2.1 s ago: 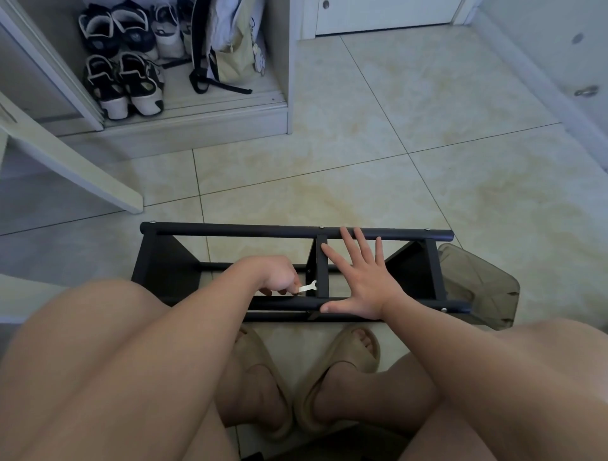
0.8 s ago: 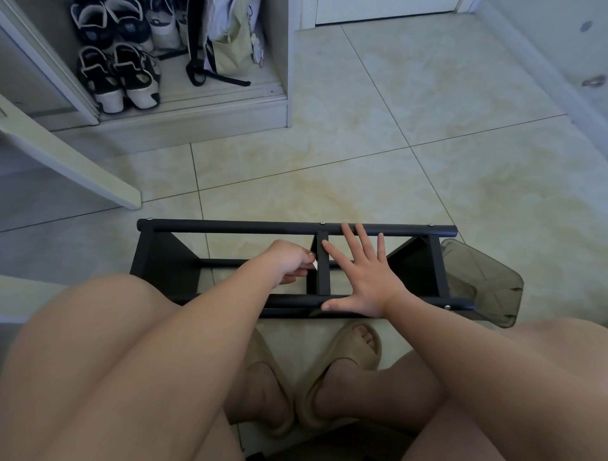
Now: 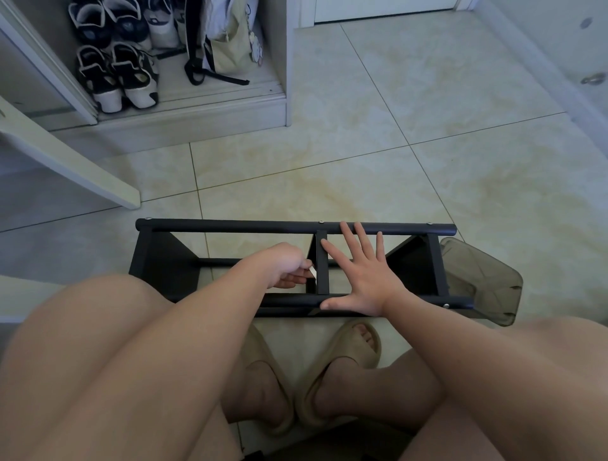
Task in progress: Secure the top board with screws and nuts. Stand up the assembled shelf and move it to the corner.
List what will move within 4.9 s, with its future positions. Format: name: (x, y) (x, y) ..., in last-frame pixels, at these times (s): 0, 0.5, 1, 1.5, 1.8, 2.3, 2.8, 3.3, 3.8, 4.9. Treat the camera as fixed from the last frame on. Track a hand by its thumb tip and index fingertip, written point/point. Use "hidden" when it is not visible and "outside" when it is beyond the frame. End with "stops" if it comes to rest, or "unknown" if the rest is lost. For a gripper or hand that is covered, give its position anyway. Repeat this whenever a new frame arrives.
black three-tier shelf: (303, 266) (303, 266) (304, 267) (304, 266) (303, 257) (285, 215) (259, 205) (259, 205) (259, 205) (266, 207)
small silver wrench: (312, 271) (309, 274) (308, 279) (308, 283) (308, 274) (290, 195) (385, 192) (424, 239) (452, 273) (445, 274)
left hand: (306, 262)/(310, 267) (298, 266)/(304, 271) (295, 273)/(301, 275) (295, 284)/(301, 290) (291, 273)/(293, 283) (276, 199)/(279, 197) (377, 186)/(385, 190) (465, 261)/(469, 264) (451, 263)/(455, 262) (352, 187)/(360, 178)
right hand: (318, 303)/(323, 238) (318, 302)/(323, 238) (319, 302)/(323, 237) (319, 302)/(324, 238) (318, 289)/(319, 227) (311, 216)/(304, 170) (432, 202)/(430, 175) (491, 282)/(490, 271) (466, 271)/(465, 263) (415, 174)/(407, 168)

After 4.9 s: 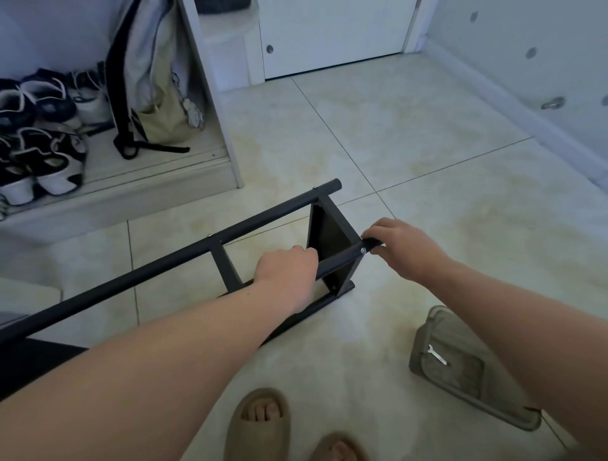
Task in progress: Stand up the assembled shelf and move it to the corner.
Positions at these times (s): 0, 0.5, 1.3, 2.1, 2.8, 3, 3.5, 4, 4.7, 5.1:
black three-tier shelf: (214, 290) (257, 230) (355, 147) (349, 147) (349, 147) (349, 147) (349, 147) (349, 147) (360, 105) (403, 9)
left hand: (295, 277)/(304, 263) (311, 177)/(315, 152) (280, 145)/(274, 122) (278, 215)/(254, 178) (340, 277)/(318, 236) (344, 274)/(322, 236) outside outside outside outside
right hand: (375, 246)/(365, 238) (437, 123)/(420, 102) (285, 8)/outside (356, 214)/(369, 90) (388, 289)/(411, 234) (399, 292)/(414, 240) outside outside outside outside

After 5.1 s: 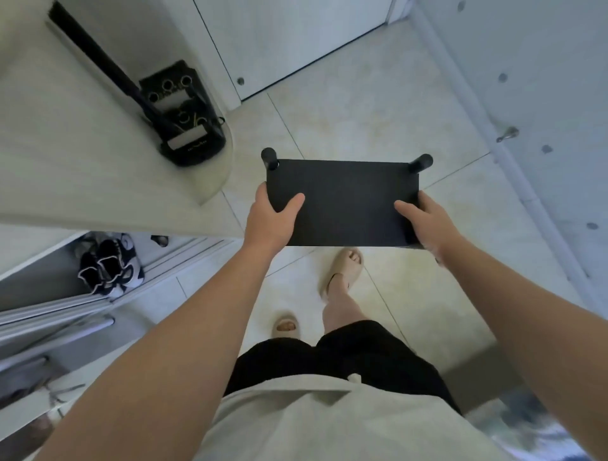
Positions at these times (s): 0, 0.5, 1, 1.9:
black three-tier shelf: (344, 202) (410, 92) (464, 33) (502, 48)
left hand: (299, 190)/(282, 180) (403, 6)/(378, 8) outside outside
right hand: (397, 201)/(398, 195) (511, 38)/(503, 44) outside outside

